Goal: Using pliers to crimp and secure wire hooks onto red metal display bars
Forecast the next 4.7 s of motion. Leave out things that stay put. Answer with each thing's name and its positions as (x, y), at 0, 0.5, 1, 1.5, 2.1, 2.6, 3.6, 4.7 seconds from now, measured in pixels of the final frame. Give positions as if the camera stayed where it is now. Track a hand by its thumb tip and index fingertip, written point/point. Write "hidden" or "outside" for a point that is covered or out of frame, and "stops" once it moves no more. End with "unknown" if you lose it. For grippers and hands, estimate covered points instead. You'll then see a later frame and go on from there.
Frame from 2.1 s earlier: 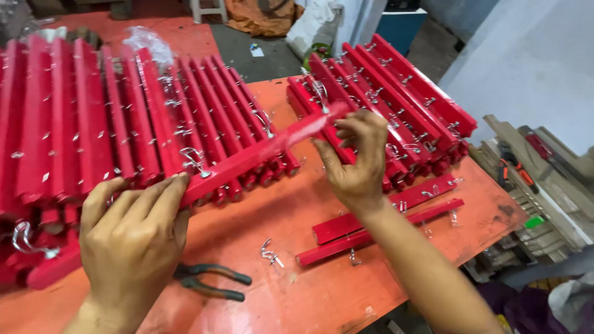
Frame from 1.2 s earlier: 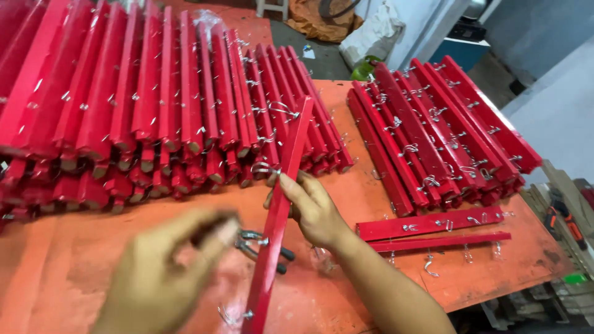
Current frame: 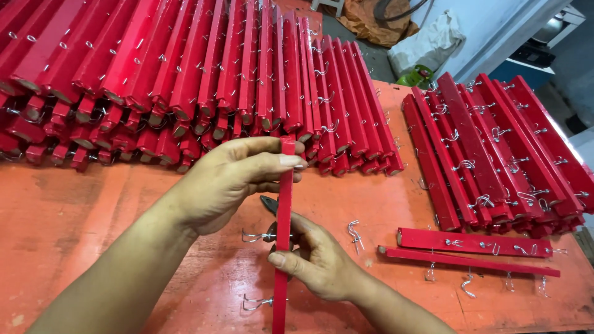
red bar with wire hooks: (280, 278) (266, 276) (269, 274) (274, 273) (276, 280) (268, 280) (291, 277) (287, 286)
pliers with dark teal and orange handles: (274, 208) (293, 221) (297, 207) (344, 192) (342, 190) (317, 207) (314, 229) (307, 234)
left hand: (291, 161)/(304, 154) (286, 178)/(280, 155) (288, 182)/(280, 158) (296, 184)/(289, 160) (302, 189)/(292, 167) (284, 184)/(278, 163) (285, 208)/(273, 183) (276, 236)/(259, 246)
right hand: (273, 255)/(267, 206) (295, 236)/(312, 202) (307, 221)/(314, 217) (357, 202)/(326, 189) (355, 197)/(350, 215) (328, 190)/(329, 232) (299, 253)/(286, 236) (286, 263)/(283, 243)

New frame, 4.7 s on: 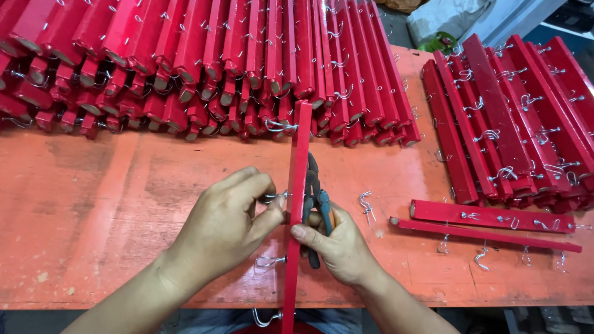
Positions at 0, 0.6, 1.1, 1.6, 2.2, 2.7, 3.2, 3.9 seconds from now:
red bar with wire hooks: (293, 250) (287, 252) (285, 259) (279, 271) (262, 278) (271, 265) (267, 264) (314, 192)
pliers with dark teal and orange handles: (315, 202) (310, 203) (308, 211) (303, 221) (328, 242) (329, 234) (298, 253) (335, 206)
left hand: (282, 199)/(265, 209) (295, 221)/(302, 175) (309, 222)/(301, 185) (296, 234)/(294, 198) (282, 243)/(273, 212) (291, 232)/(280, 202) (284, 223)/(273, 196) (298, 131)/(286, 91)
right hand: (292, 229)/(290, 210) (286, 246)/(279, 207) (284, 254)/(289, 232) (278, 271)/(288, 249) (341, 257)/(338, 271) (336, 225)/(352, 260) (311, 235)/(307, 291) (306, 240)/(300, 213)

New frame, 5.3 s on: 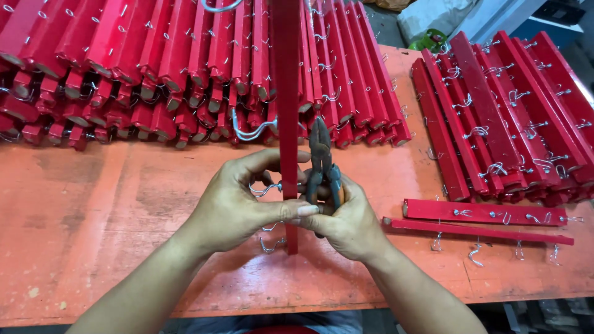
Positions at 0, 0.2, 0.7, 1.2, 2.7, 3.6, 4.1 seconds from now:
red bar with wire hooks: (290, 172) (277, 169) (285, 167) (286, 164) (292, 171) (315, 193) (290, 243)
pliers with dark teal and orange handles: (323, 169) (325, 168) (346, 193) (342, 188) (341, 167) (343, 166) (311, 212)
left hand: (308, 211)/(307, 155) (305, 199)/(292, 171) (308, 197)/(298, 172) (308, 196)/(297, 167) (307, 182)/(284, 164) (260, 186)/(271, 204) (246, 120)/(303, 129)
right hand: (294, 215)/(303, 182) (309, 203)/(306, 181) (362, 215)/(341, 194) (354, 205)/(366, 212) (314, 207)/(317, 166) (331, 168)/(324, 178) (295, 233)/(299, 234)

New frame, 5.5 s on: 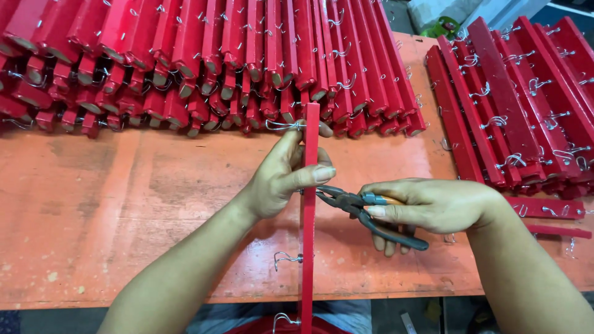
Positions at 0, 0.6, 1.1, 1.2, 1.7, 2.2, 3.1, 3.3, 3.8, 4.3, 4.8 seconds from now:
red bar with wire hooks: (307, 243) (306, 238) (295, 232) (294, 232) (309, 235) (303, 241) (297, 248) (297, 251) (304, 255) (309, 253) (292, 246)
pliers with dark teal and orange handles: (362, 208) (359, 204) (320, 225) (316, 226) (334, 196) (327, 201) (318, 209) (318, 211) (373, 162) (368, 158) (333, 166)
left hand: (327, 171)/(328, 137) (322, 167)/(324, 134) (304, 149)/(306, 128) (305, 147)/(307, 128) (316, 122)/(326, 124) (226, 32)/(299, 71) (296, 57)/(309, 114) (303, 81)/(301, 120) (319, 90)/(307, 119) (331, 98)/(314, 121) (292, 89)/(296, 114)
right hand: (371, 209)/(373, 229) (365, 204)/(374, 224) (331, 206)/(330, 256) (330, 207)/(324, 265) (326, 209)/(313, 204) (311, 235)/(306, 213) (302, 247)/(307, 230) (308, 243)/(311, 232) (388, 174)/(359, 180) (380, 160)/(370, 177) (344, 150)/(326, 178)

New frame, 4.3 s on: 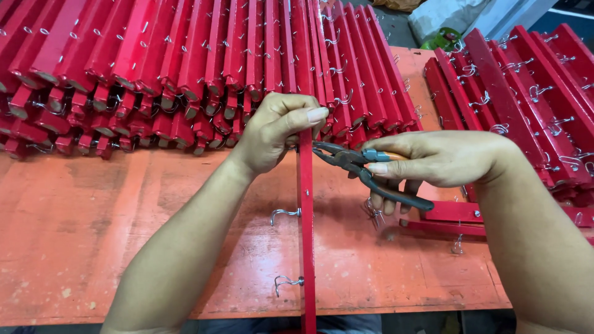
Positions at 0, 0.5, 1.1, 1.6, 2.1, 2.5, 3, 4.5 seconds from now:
red bar with wire hooks: (307, 262) (291, 255) (288, 252) (291, 247) (298, 247) (298, 247) (304, 209) (308, 227)
pliers with dark teal and orange handles: (364, 169) (331, 178) (303, 193) (313, 204) (315, 206) (334, 225) stops
left hand: (322, 113)/(308, 136) (287, 107)/(292, 129) (268, 94)/(289, 125) (249, 87)/(294, 113) (262, 91)/(302, 111) (290, 97)/(297, 102) (304, 170)/(307, 177) (313, 193)/(302, 206)
right hand: (373, 170)/(366, 186) (340, 161)/(325, 189) (306, 187)/(292, 205) (313, 222)/(312, 197) (313, 215)/(314, 198) (304, 221)/(303, 220) (314, 177)/(310, 182) (337, 160)/(334, 169)

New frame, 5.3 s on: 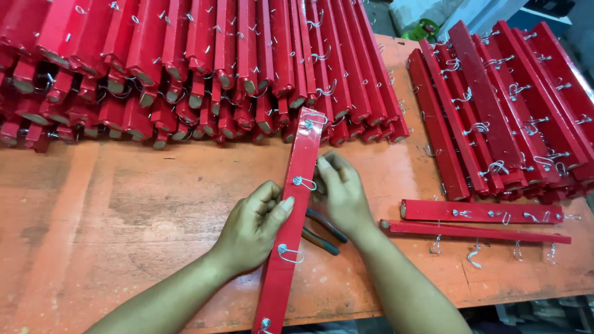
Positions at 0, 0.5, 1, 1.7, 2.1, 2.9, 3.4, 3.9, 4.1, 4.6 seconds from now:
red bar with wire hooks: (287, 239) (283, 240) (286, 239) (280, 235) (280, 231) (276, 237) (280, 236) (280, 234) (262, 212) (257, 154)
left hand: (292, 202)/(286, 214) (289, 201)/(286, 213) (291, 201)/(286, 211) (285, 197)/(282, 208) (286, 196)/(281, 206) (284, 198)/(282, 209) (286, 199)/(281, 209) (286, 195)/(281, 204) (264, 168)/(267, 177) (243, 141)/(246, 139)
right hand: (319, 160)/(313, 175) (316, 161)/(312, 161) (318, 162)/(312, 165) (316, 154)/(308, 168) (317, 154)/(306, 168) (317, 155)/(310, 167) (313, 151)/(307, 171) (313, 150)/(305, 167) (295, 172)/(282, 192) (273, 187)/(267, 191)

